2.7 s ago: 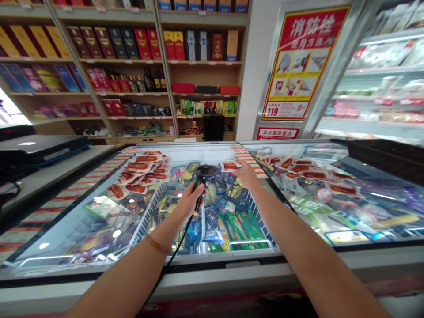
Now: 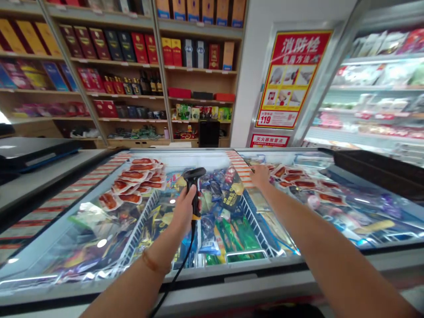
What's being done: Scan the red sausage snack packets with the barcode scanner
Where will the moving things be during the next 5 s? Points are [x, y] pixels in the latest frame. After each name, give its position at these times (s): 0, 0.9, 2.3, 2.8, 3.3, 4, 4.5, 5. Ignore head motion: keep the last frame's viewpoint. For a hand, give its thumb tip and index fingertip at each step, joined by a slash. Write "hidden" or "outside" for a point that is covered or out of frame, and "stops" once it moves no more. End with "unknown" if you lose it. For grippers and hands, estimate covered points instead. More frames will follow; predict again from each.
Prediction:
black barcode scanner: [193, 181] [195, 186] [198, 189] [199, 190] [200, 189] [181, 188] [43, 206] [49, 207]
red sausage snack packet: hidden [261, 167] [222, 175] [223, 175] [224, 173] [222, 178] [157, 157] [153, 160]
left hand: [198, 184]/[196, 192] [200, 193]/[198, 196] [202, 197]/[199, 201] [203, 198]/[200, 202] [202, 198]/[200, 202] [186, 190]/[186, 198] [52, 207]/[69, 215] [51, 209]/[72, 218]
right hand: [252, 172]/[249, 168] [263, 165]/[260, 165] [227, 180]/[229, 174] [228, 180]/[230, 173] [229, 177]/[231, 172] [227, 183]/[226, 176] [166, 162]/[166, 155] [151, 158]/[154, 153]

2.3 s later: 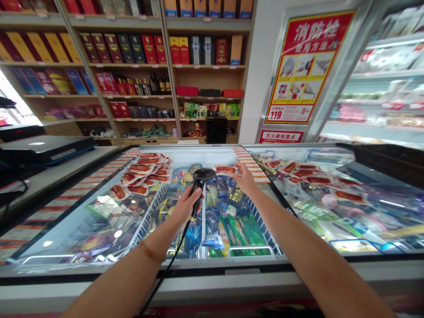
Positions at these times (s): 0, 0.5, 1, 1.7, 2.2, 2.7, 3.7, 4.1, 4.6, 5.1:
black barcode scanner: [200, 181] [201, 182] [202, 181] [182, 179] [58, 190] [63, 191] [183, 178] [188, 181] [191, 182] [192, 186]
red sausage snack packet: [226, 169] [227, 168] [228, 166] [228, 172] [167, 150] [164, 154] [181, 168] stops
red sausage snack packet: hidden hidden hidden hidden hidden hidden hidden [268, 163] [220, 173] [221, 180]
left hand: [204, 188]/[201, 193] [204, 189]/[202, 194] [204, 190]/[202, 194] [187, 180]/[188, 189] [64, 191]/[80, 200] [63, 192]/[83, 203] [184, 182]/[186, 189] [190, 185]/[191, 193] [193, 188]/[193, 194] [194, 190]/[194, 195]
right hand: [232, 174]/[233, 168] [232, 174]/[235, 168] [233, 172]/[236, 167] [232, 178]/[231, 171] [171, 156]/[171, 149] [157, 152]/[160, 148] [272, 166]/[270, 161] [272, 163]/[270, 166] [222, 168]/[222, 170] [227, 184]/[226, 177]

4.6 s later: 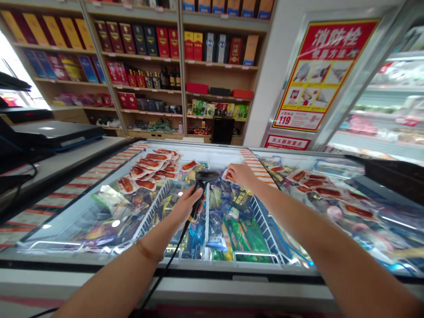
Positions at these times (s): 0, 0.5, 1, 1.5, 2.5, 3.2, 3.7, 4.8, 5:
black barcode scanner: [202, 183] [203, 187] [205, 186] [204, 186] [67, 196] [154, 173] [167, 171] [207, 178] [204, 177]
red sausage snack packet: [229, 175] [228, 182] [229, 175] [229, 175] [143, 185] [133, 196] stops
red sausage snack packet: hidden hidden hidden hidden hidden hidden hidden [273, 168] [254, 166]
left hand: [205, 189]/[202, 195] [205, 191]/[203, 196] [206, 192]/[205, 196] [205, 191]/[203, 197] [73, 193]/[83, 203] [158, 172]/[159, 181] [167, 172]/[170, 180] [210, 183]/[207, 188] [208, 182]/[206, 188]
right hand: [230, 170]/[229, 172] [234, 186]/[233, 179] [235, 181]/[234, 173] [236, 180]/[234, 173] [151, 189]/[151, 180] [195, 176]/[193, 175] [192, 170]/[187, 166] [273, 167]/[271, 170] [253, 166]/[253, 168]

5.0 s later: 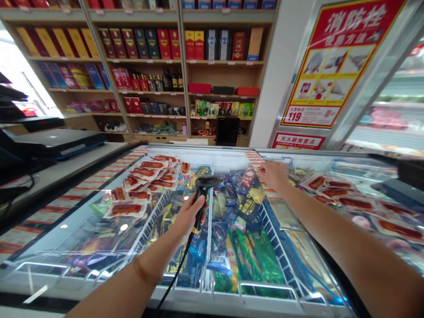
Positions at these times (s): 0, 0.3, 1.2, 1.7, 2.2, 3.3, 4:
black barcode scanner: [203, 189] [201, 192] [203, 195] [202, 195] [203, 195] [121, 188] [202, 181]
red sausage snack packet: [261, 170] [221, 184] [223, 194] [223, 190] [231, 180] [195, 181] [189, 177]
left hand: [207, 196]/[205, 201] [204, 198]/[202, 202] [207, 201]/[204, 205] [205, 200]/[203, 205] [208, 205]/[204, 208] [124, 188]/[133, 195] [208, 179]/[207, 189]
right hand: [260, 171]/[260, 173] [219, 185]/[222, 185] [219, 198]/[219, 194] [230, 192]/[228, 183] [236, 184]/[234, 175] [202, 184]/[200, 175] [228, 179]/[226, 171]

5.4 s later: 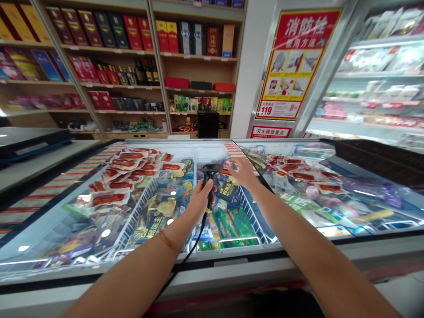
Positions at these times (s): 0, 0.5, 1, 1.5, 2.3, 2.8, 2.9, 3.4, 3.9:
black barcode scanner: [209, 176] [210, 177] [210, 177] [178, 163] [202, 167] [210, 173] [208, 173] [205, 174] [208, 177]
red sausage snack packet: [229, 170] [231, 167] [230, 167] [195, 165] [170, 176] stops
red sausage snack packet: hidden hidden hidden hidden hidden [282, 172] [280, 167] [228, 170] [231, 175]
left hand: [216, 179]/[212, 186] [216, 181]/[212, 187] [216, 182]/[211, 188] [185, 166]/[184, 174] [207, 166]/[204, 176] [216, 174]/[212, 182] [215, 174]/[211, 181] [211, 176]/[207, 183] [214, 180]/[210, 186]
right hand: [228, 169]/[228, 164] [233, 172]/[231, 162] [232, 171]/[231, 161] [199, 169]/[197, 162] [232, 166]/[230, 163] [285, 172]/[284, 173] [279, 168]/[279, 169] [223, 173]/[224, 170] [236, 172]/[234, 171]

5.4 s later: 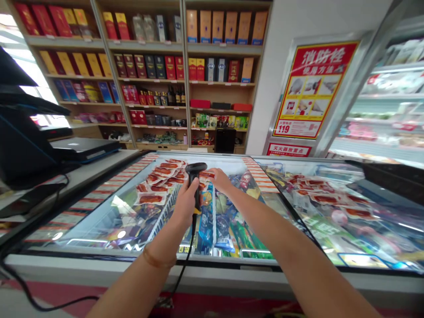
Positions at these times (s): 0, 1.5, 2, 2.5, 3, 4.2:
black barcode scanner: [194, 176] [248, 187] [243, 187] [245, 187] [245, 187] [176, 175]
red sausage snack packet: hidden [294, 179] [256, 184] [259, 185] [260, 179] [195, 172]
left hand: [201, 175]/[198, 183] [255, 194]/[248, 198] [250, 191]/[243, 195] [251, 192]/[244, 197] [252, 192]/[245, 197] [182, 174]/[179, 183]
right hand: [210, 177]/[207, 172] [299, 176]/[295, 176] [260, 181]/[256, 179] [262, 188]/[260, 181] [263, 183]/[263, 176] [199, 172]/[198, 164]

